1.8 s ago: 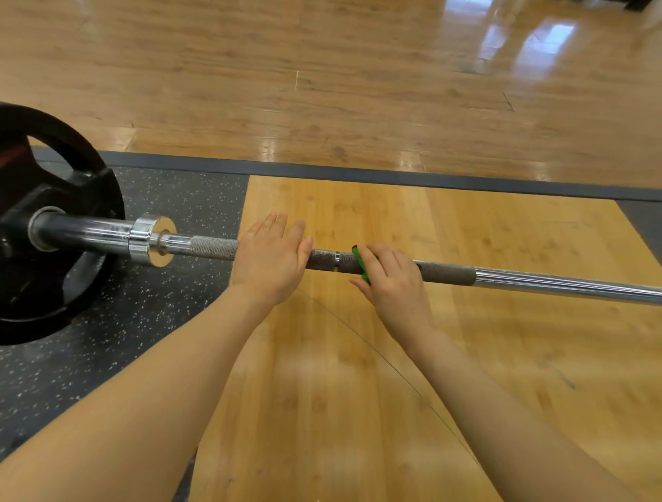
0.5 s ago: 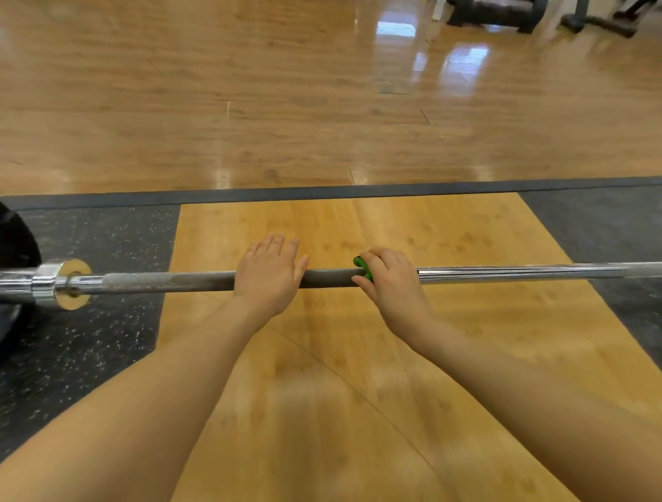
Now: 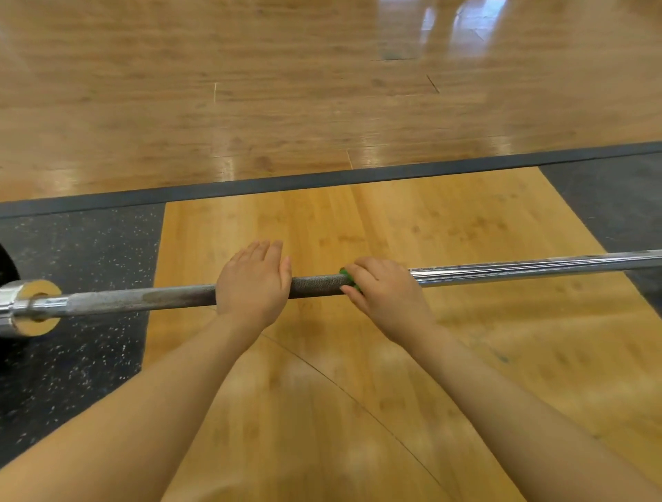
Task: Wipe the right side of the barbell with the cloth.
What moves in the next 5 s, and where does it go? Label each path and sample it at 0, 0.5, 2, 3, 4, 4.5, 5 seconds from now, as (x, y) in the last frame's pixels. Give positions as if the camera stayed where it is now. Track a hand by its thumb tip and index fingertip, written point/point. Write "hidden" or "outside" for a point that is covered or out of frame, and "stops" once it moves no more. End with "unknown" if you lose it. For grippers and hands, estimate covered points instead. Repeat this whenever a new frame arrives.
steel barbell with black weight plates: (538, 267) (555, 264) (546, 337) (598, 448) (618, 472) (629, 486) outside
green and black cleaning brush: (358, 277) (384, 277) (449, 322) (375, 416) (366, 462) (410, 476) outside
left hand: (284, 256)/(276, 239) (283, 257)/(277, 240) (287, 330)/(278, 307) (275, 390)/(271, 357) (275, 410)/(270, 379) (283, 421)/(277, 382) (280, 440)/(277, 400)
right hand: (346, 284)/(352, 274) (371, 277)/(381, 272) (433, 313)/(436, 290) (354, 419)/(361, 385) (350, 465)/(355, 435) (385, 475)/(391, 432) (451, 472)/(430, 442)

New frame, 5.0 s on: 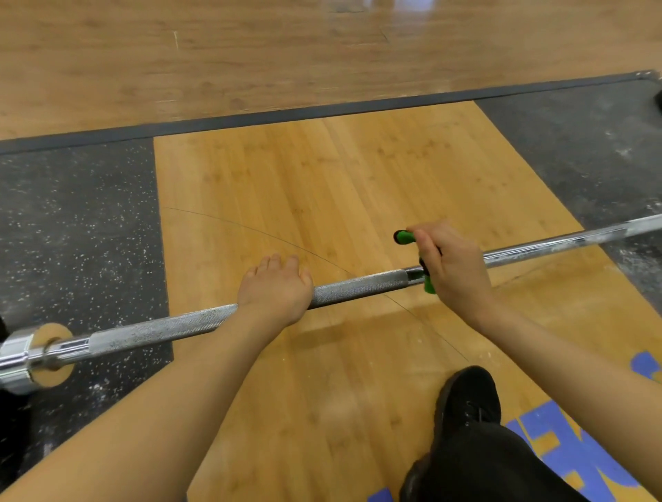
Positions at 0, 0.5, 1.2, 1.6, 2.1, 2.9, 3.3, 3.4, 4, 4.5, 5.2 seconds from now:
steel barbell with black weight plates: (525, 252) (550, 268) (597, 318) (593, 330) (597, 319) (586, 318) (569, 313) (568, 313) (573, 310) (572, 311) (568, 314)
green and black cleaning brush: (426, 257) (490, 273) (429, 332) (391, 370) (433, 348) (481, 325) (558, 306) (542, 310) (489, 331) (509, 323) (539, 318)
left hand: (301, 266)/(292, 253) (306, 291)/(296, 274) (322, 354)/(307, 317) (326, 365)/(304, 330) (324, 358)/(303, 324) (336, 347)/(311, 312) (445, 294)/(423, 271) (442, 298)/(420, 280) (438, 296)/(423, 277) (443, 297)/(427, 276) (442, 302)/(423, 279)
right hand: (420, 229)/(406, 233) (475, 250)/(464, 251) (416, 321)/(409, 318) (374, 368)/(375, 356) (425, 338)/(418, 335) (471, 336)/(461, 303) (548, 312)/(542, 285) (532, 317)/(527, 289) (482, 332)/(475, 314) (503, 321)/(497, 308) (536, 311)/(523, 305)

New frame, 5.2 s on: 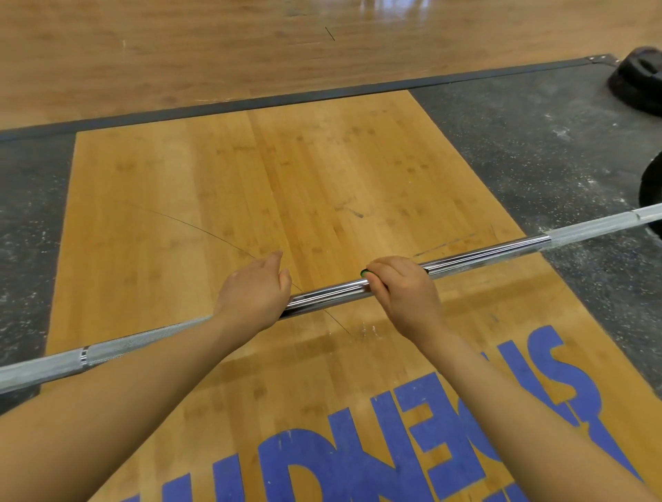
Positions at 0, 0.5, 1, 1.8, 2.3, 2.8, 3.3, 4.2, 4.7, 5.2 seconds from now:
steel barbell with black weight plates: (416, 275) (417, 292) (437, 322) (440, 339) (441, 338) (441, 333) (431, 311) (381, 250) (366, 227) (363, 220)
green and black cleaning brush: (380, 278) (428, 286) (423, 306) (418, 343) (441, 322) (448, 303) (448, 283) (421, 240) (351, 223) (373, 218)
left hand: (282, 264)/(278, 245) (287, 287)/(286, 276) (296, 328)/(295, 320) (302, 345)/(301, 326) (331, 387)/(335, 335) (321, 406)/(341, 356) (317, 373)/(334, 332) (296, 292)/(316, 252) (288, 255)/(288, 229) (278, 232)/(271, 221)
right hand: (369, 269)/(371, 268) (419, 267)/(416, 260) (413, 294)/(411, 281) (407, 340)/(409, 321) (434, 317)/(436, 305) (437, 293)/(438, 277) (438, 269)/(438, 255) (407, 234)/(414, 223) (334, 219)/(347, 208) (358, 212)/(369, 208)

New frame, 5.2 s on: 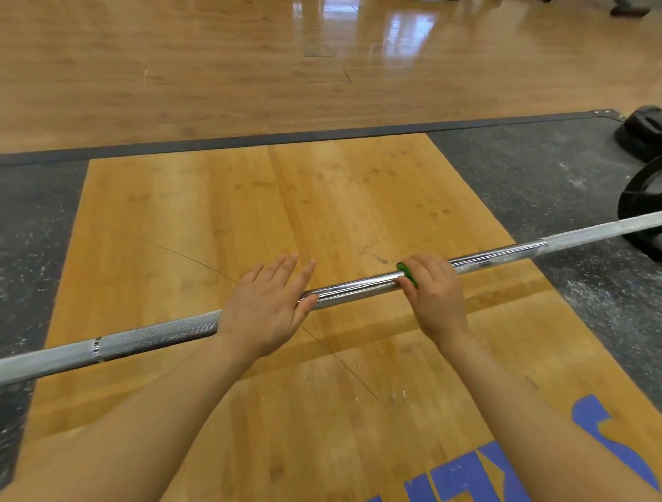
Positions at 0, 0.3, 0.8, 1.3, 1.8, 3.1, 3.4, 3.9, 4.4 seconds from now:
steel barbell with black weight plates: (405, 278) (404, 274) (403, 259) (399, 240) (392, 228) (396, 215) (390, 215) stops
green and black cleaning brush: (413, 274) (378, 276) (398, 257) (392, 249) (426, 228) (401, 218) (402, 208) (392, 209) (428, 202)
left hand: (313, 289)/(301, 271) (311, 285)/(297, 270) (309, 271)/(304, 241) (302, 250)/(302, 224) (298, 237)/(296, 214) (361, 208)/(345, 194) (357, 197)/(333, 197) (355, 200)/(335, 202) (354, 201)/(335, 201)
right hand: (399, 268)/(406, 262) (363, 275)/(371, 268) (384, 255)/(388, 254) (388, 261)/(383, 233) (428, 249)/(422, 212) (394, 239)/(394, 207) (392, 226)/(388, 202) (386, 212)/(382, 202) (420, 201)/(417, 200)

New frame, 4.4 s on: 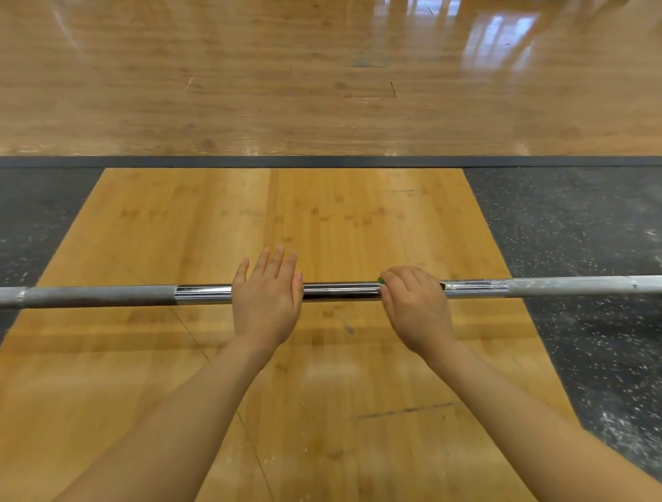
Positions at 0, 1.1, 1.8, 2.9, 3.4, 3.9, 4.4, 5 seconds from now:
steel barbell with black weight plates: (343, 291) (347, 311) (353, 380) (354, 402) (352, 375) (348, 361) (345, 360) (341, 355)
green and black cleaning brush: (396, 283) (400, 309) (375, 351) (404, 395) (355, 375) (376, 360) (375, 358) (410, 351)
left hand: (296, 272)/(287, 261) (301, 298)/(291, 274) (298, 335)/(289, 303) (296, 362)/(293, 319) (296, 333)/(290, 300) (296, 318)/(291, 286) (295, 313)/(290, 284) (308, 314)/(298, 292)
right hand: (383, 282)/(387, 276) (393, 308)/(394, 294) (361, 353)/(362, 333) (390, 395)/(389, 373) (337, 390)/(342, 350) (355, 367)/(361, 335) (362, 384)/(361, 333) (404, 378)/(401, 332)

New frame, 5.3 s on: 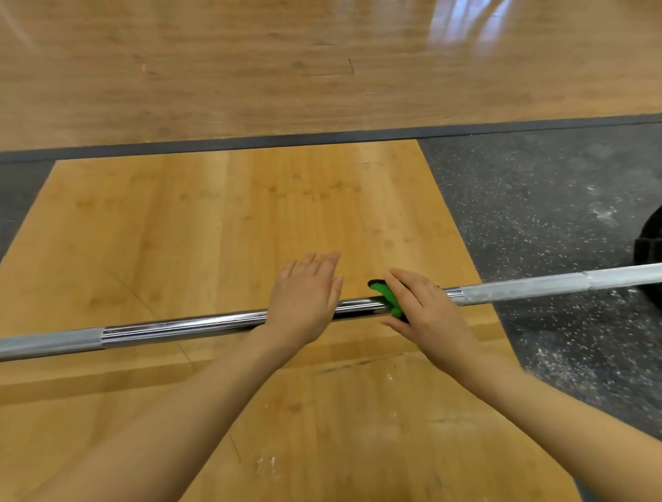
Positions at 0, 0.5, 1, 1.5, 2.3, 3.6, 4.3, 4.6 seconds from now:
steel barbell with black weight plates: (290, 316) (284, 320) (282, 315) (282, 313) (284, 279) (276, 212) (282, 211) (282, 212)
green and black cleaning brush: (393, 296) (396, 302) (408, 294) (438, 290) (409, 245) (363, 201) (375, 203) (371, 203)
left hand: (338, 273)/(336, 248) (341, 283)/(339, 259) (340, 276)/(339, 251) (340, 274)/(340, 249) (334, 241)/(331, 222) (310, 178)/(305, 166) (304, 186)/(301, 177) (302, 187)/(299, 177)
right hand: (382, 311)/(390, 271) (382, 307)/(387, 285) (395, 295)/(402, 278) (427, 285)/(430, 275) (395, 248)/(402, 229) (350, 202)/(359, 192) (362, 201)/(370, 190) (361, 198)/(367, 194)

